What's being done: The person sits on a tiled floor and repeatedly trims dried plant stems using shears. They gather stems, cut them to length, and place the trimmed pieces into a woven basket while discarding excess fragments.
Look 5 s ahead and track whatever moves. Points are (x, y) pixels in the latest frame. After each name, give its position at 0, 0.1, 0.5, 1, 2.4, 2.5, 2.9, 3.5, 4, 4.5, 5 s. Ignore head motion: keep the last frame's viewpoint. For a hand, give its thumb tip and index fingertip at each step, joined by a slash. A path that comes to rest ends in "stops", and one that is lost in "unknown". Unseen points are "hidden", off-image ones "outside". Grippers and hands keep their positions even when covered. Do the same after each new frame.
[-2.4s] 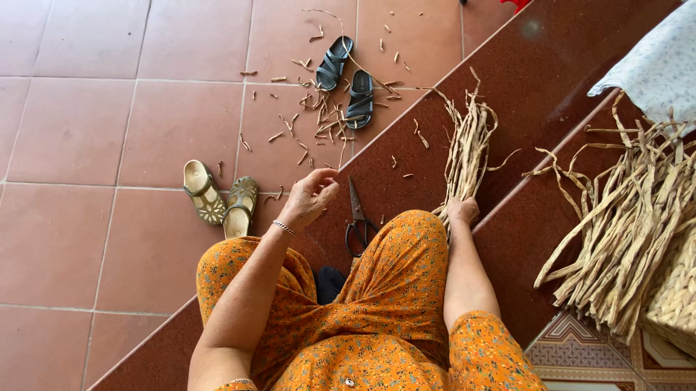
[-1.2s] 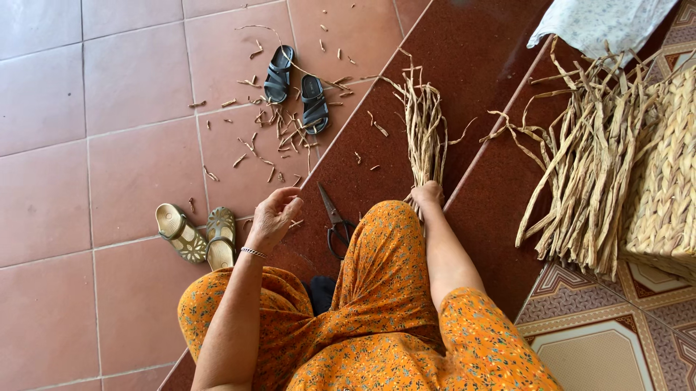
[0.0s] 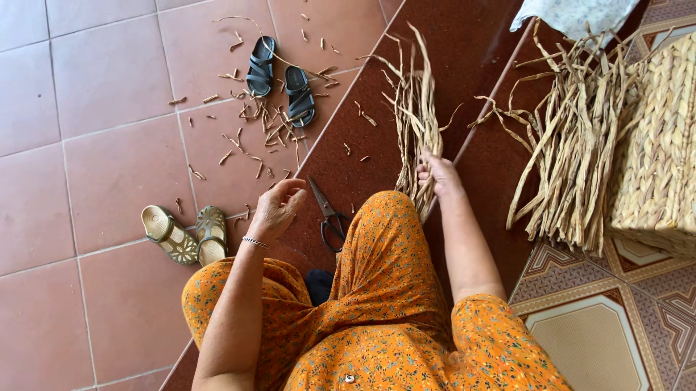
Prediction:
bundle of dried plant stems: (428, 125) (441, 131) (465, 116) (283, 136) (267, 160) (267, 159) (271, 156) (257, 150) (247, 175) (242, 169) (221, 173)
left hand: (303, 195)/(303, 185) (304, 195)/(304, 185) (306, 186)/(310, 178) (313, 154)/(318, 155) (259, 146)/(265, 132) (259, 145)/(266, 131) (268, 146)/(274, 129) (265, 137)/(271, 142) (215, 150)/(224, 147) (218, 152)/(222, 149) (200, 151)/(215, 147)
right hand: (428, 147)/(427, 151) (441, 144)/(431, 149) (445, 129)/(438, 117) (315, 189)/(320, 162) (339, 161)/(318, 165) (331, 170)/(318, 172) (315, 172)/(316, 169) (311, 199)/(313, 191) (328, 192)/(308, 212) (328, 190)/(329, 206) (316, 201)/(324, 212)

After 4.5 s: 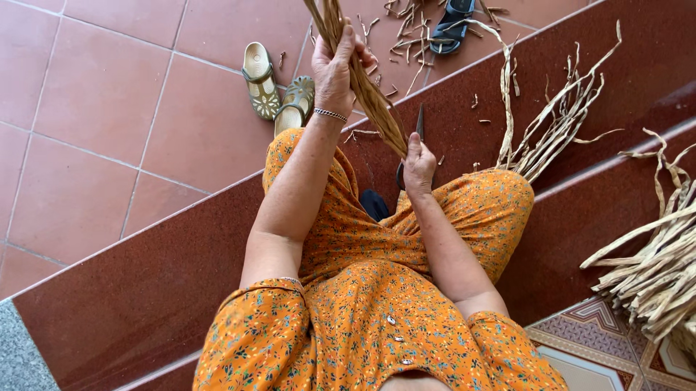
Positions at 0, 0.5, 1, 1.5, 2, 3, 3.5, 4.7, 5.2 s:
bundle of dried plant stems: (350, 63) (335, 55) (345, 28) (367, 18) (390, 34) (390, 46) (379, 65) (382, 52) (379, 58)
black-handled metal shears: (418, 148) (418, 148) (413, 135) (448, 84) (478, 33) (500, 50) (473, 43) (517, 50) (501, 40)
left hand: (347, 28)/(350, 28) (330, 16)/(345, 21) (351, 23)/(362, 29) (364, 29)/(365, 26) (384, 52)/(383, 42) (390, 63)/(385, 52) (396, 71)/(382, 42) (389, 62)/(384, 55) (387, 64)/(389, 70)
right hand: (415, 134)/(401, 149) (385, 138)/(385, 153) (402, 157)/(419, 151) (439, 104)/(438, 100) (455, 88)/(441, 65) (458, 90)/(456, 73) (429, 83)/(454, 61) (496, 83)/(469, 67) (474, 77)/(463, 58)

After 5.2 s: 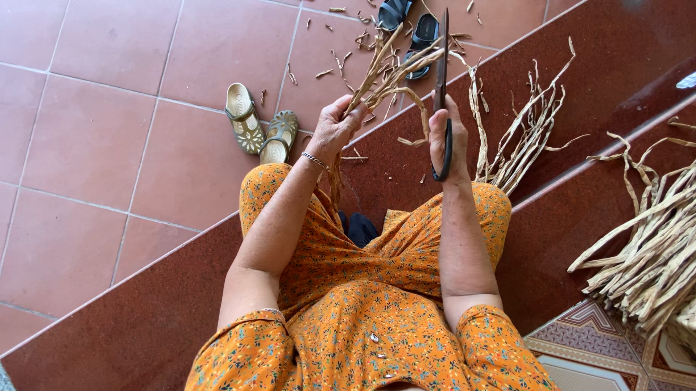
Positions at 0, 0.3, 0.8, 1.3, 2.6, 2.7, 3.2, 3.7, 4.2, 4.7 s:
bundle of dried plant stems: (357, 100) (352, 100) (349, 103) (345, 104) (335, 102) (330, 100) (337, 110) (305, 97) (311, 98) (329, 108)
black-handled metal shears: (442, 100) (448, 100) (446, 123) (421, 129) (457, 125) (442, 137) (411, 141) (408, 143) (415, 160) (418, 159)
left hand: (364, 105)/(367, 110) (361, 102)/(367, 108) (360, 101)/(363, 103) (359, 103)/(358, 103) (343, 84)/(353, 94) (336, 81)/(347, 90) (342, 88)/(354, 101) (305, 67)/(312, 73) (289, 64)/(299, 72) (321, 68)/(324, 75)
right hand: (443, 113)/(433, 96) (447, 111)/(430, 107) (454, 146)/(426, 124) (413, 150)/(425, 118) (466, 141)/(434, 124) (459, 153)/(424, 135) (412, 160)/(400, 138) (397, 152)/(407, 149) (404, 174)/(423, 165) (403, 155)/(416, 148)

